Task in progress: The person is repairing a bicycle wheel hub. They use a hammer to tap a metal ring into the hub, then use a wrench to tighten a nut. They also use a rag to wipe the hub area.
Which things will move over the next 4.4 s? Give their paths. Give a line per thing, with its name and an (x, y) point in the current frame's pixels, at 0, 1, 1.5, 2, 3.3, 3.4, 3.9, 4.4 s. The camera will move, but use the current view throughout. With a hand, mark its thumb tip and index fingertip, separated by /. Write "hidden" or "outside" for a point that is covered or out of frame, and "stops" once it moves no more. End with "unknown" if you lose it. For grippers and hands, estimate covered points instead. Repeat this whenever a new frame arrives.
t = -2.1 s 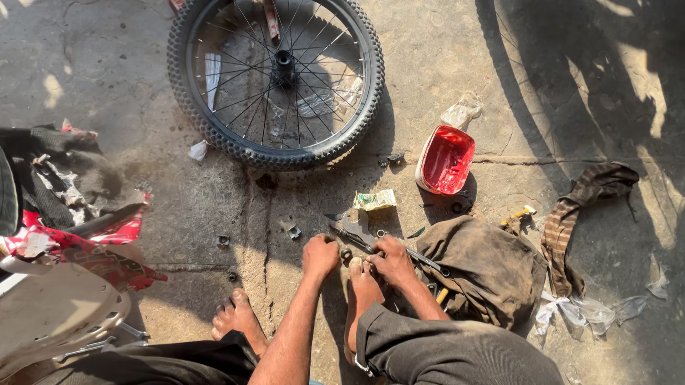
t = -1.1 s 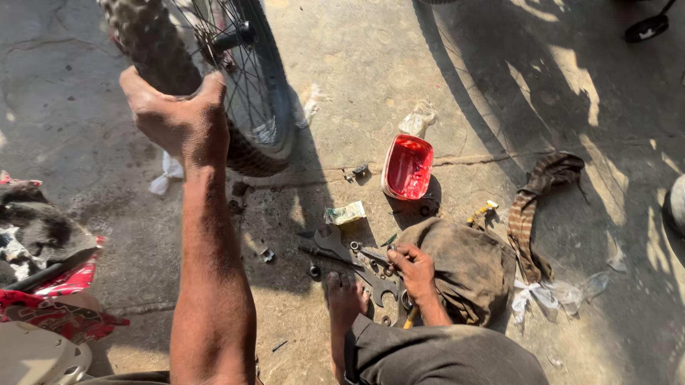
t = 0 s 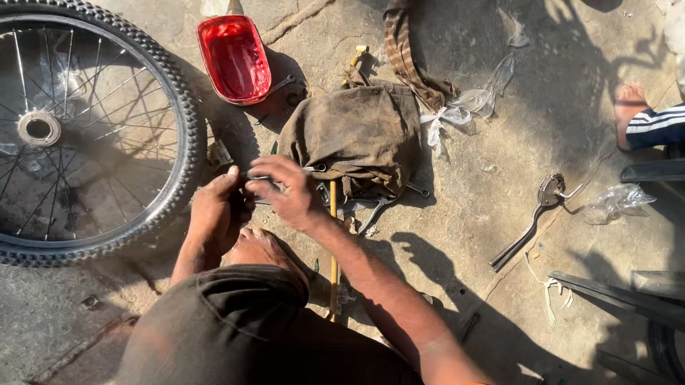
olive-brown rag: (353, 139) (208, 187) (287, 156) (242, 171) stops
red-handled screwdriver: hidden hidden hidden hidden outside outside outside (500, 171)
left hand: (235, 169)/(245, 181) (180, 204)/(192, 202) (273, 173)/(269, 168) outside outside outside outside (86, 102)/(87, 97)
right hand: (251, 188)/(252, 176) (309, 197)/(308, 188) (314, 173)/(322, 154) outside outside outside (110, 194)/(17, 139) (493, 148)/(481, 153)

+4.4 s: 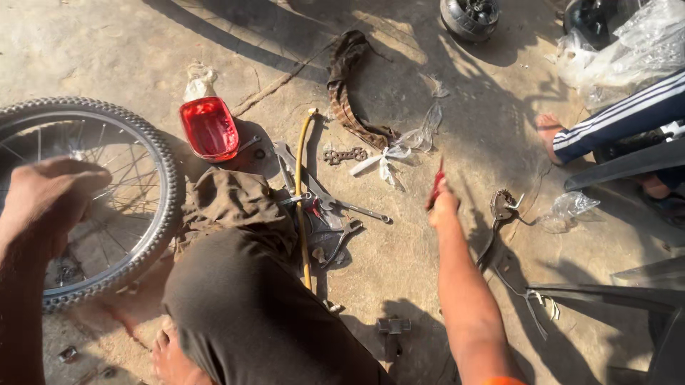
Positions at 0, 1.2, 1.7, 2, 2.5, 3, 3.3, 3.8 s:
bicycle wheel with knobby tire: (70, 203) (70, 202) (63, 195) (71, 196) (67, 207) (84, 221) (73, 221) (73, 221)
olive-brown rag: (238, 209) (251, 234) (374, 136) (369, 159) stops
red-handled screwdriver: (437, 187) (473, 99) (473, 99) hidden hidden hidden hidden hidden
hammer with wooden handle: (393, 337) (393, 337) (393, 337) hidden hidden hidden hidden (238, 218)
left hand: (101, 167)/(102, 164) (133, 254)/(130, 250) (151, 263)/(143, 264) (151, 260)/(145, 263) (138, 257)/(125, 262) (154, 275)/(141, 272) (102, 241)/(101, 244) (88, 212)/(79, 216)
right hand: (443, 175)/(434, 181) (235, 250)/(219, 243) (343, 178)/(349, 152) (358, 319)/(364, 316) (337, 309)/(347, 303) (303, 288)/(301, 281) (310, 278)/(306, 276) (264, 238)/(264, 230)

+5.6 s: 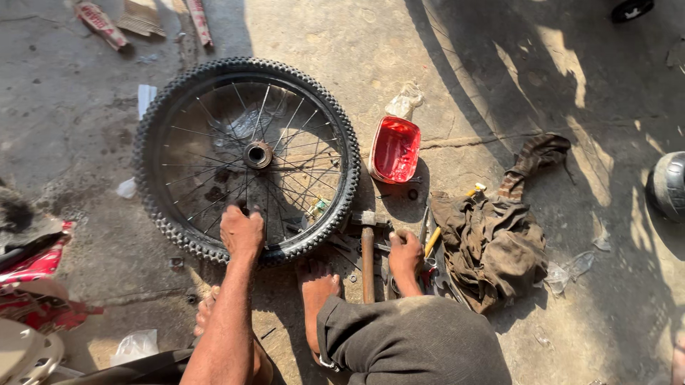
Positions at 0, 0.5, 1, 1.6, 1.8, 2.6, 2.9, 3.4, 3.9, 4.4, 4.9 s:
hammer with wooden handle: (368, 246) (368, 246) (368, 246) (368, 246) (368, 246) (370, 245) (371, 246) (381, 219) (292, 169) (281, 163) (284, 162)
metal bearing cup ring: hidden hidden (362, 211) (348, 206) (349, 207) (259, 159) (258, 159) (263, 158) (263, 160) (259, 158) (266, 161)
dark metal washer: (412, 194) (413, 194) (363, 206) (348, 200) (349, 202) hidden hidden hidden hidden hidden hidden
left hand: (254, 208)/(240, 207) (243, 200)/(233, 193) (354, 213)/(354, 197) (344, 213)/(343, 192) (348, 216)/(342, 194) (266, 170)/(249, 154) (260, 166)/(254, 153) (255, 166)/(248, 160) (262, 164)/(249, 162) (261, 165)/(241, 154) (267, 168)/(258, 153)
right hand: (393, 235)/(396, 233) (415, 195)/(423, 184) (370, 205)/(369, 202) (358, 201)/(354, 196) (356, 204)/(353, 198) (368, 251)/(378, 236) (366, 261)/(384, 243) (371, 239)/(386, 229) (304, 189)/(303, 160) (294, 181)/(295, 151) (293, 178)/(297, 149)

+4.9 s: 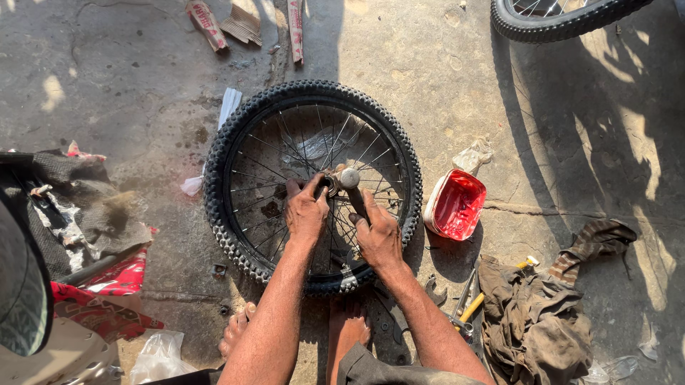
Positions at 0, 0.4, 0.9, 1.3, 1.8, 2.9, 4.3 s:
hammer with wooden handle: (355, 198) (361, 208) (356, 229) (354, 223) (352, 225) (353, 223) (341, 180)
right hand: (356, 213)/(366, 184) (355, 223)/(362, 213) (352, 244)/(369, 230) (351, 244)/(365, 231) (349, 244)/(366, 229) (350, 244)/(366, 230) (353, 207)/(356, 177)

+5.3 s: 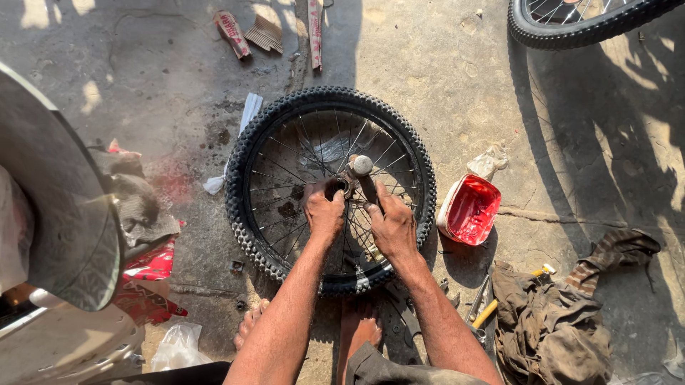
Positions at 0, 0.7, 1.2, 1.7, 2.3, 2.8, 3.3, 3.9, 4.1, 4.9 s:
hammer with wooden handle: (367, 184) (364, 192) (374, 189) (354, 186) (357, 186) (398, 224) (398, 229) (396, 231) (393, 226) (370, 200)
left hand: (340, 193)/(334, 183) (342, 193)/(333, 184) (340, 193)/(335, 185) (340, 194)/(336, 186) (339, 195)/(335, 188) (311, 209)/(302, 206) (332, 222)/(323, 220) (339, 176)/(324, 159) (339, 174)/(324, 161) (341, 178)/(326, 168)
right hand: (370, 207)/(376, 180) (370, 214)/(376, 189) (374, 211)/(382, 190) (361, 206)/(368, 182) (362, 209)/(368, 183) (395, 241)/(406, 228) (395, 249)/(410, 235) (394, 250)/(409, 238) (389, 247)/(403, 231) (369, 217)/(376, 192)

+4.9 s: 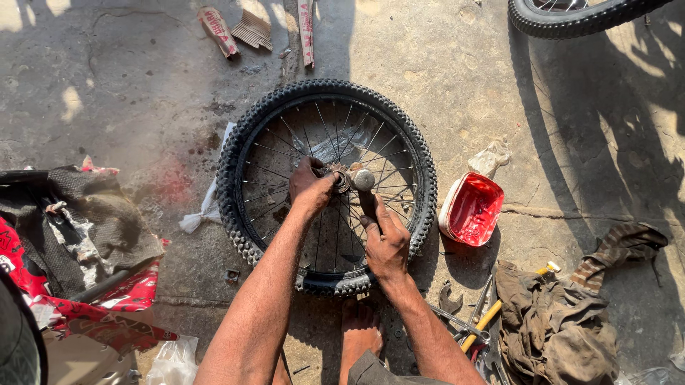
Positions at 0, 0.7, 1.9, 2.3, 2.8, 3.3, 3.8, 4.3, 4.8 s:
bicycle wheel with knobby tire: (329, 186) (329, 186) (325, 173) stops
olive-brown rag: (557, 325) (557, 325) (557, 325) (557, 325) (557, 325) (557, 325) (572, 357) (609, 373) (596, 376)
hammer with wooden handle: (367, 200) (375, 192) (382, 230) (426, 277) (432, 312) (440, 310) (443, 321) stops
metal bearing cup ring: (339, 181) (340, 171) (334, 171) (330, 170) (362, 216) (398, 267) (438, 323) (425, 318) hidden
left hand: (336, 176)/(320, 166) (332, 171)/(313, 166) (332, 183)/(329, 164) (328, 186)/(330, 178) (379, 229)/(371, 234) (412, 310)/(402, 307) (435, 304)/(446, 309) (428, 303)/(429, 305) (434, 331)/(431, 333)
right hand: (366, 218)/(373, 191) (371, 212)/(383, 192) (379, 246)/(390, 233) (419, 285)/(420, 276) (446, 307)/(455, 298) (416, 339)/(436, 323) (522, 362)/(556, 363) (429, 377)/(428, 364) (550, 381)/(573, 371)

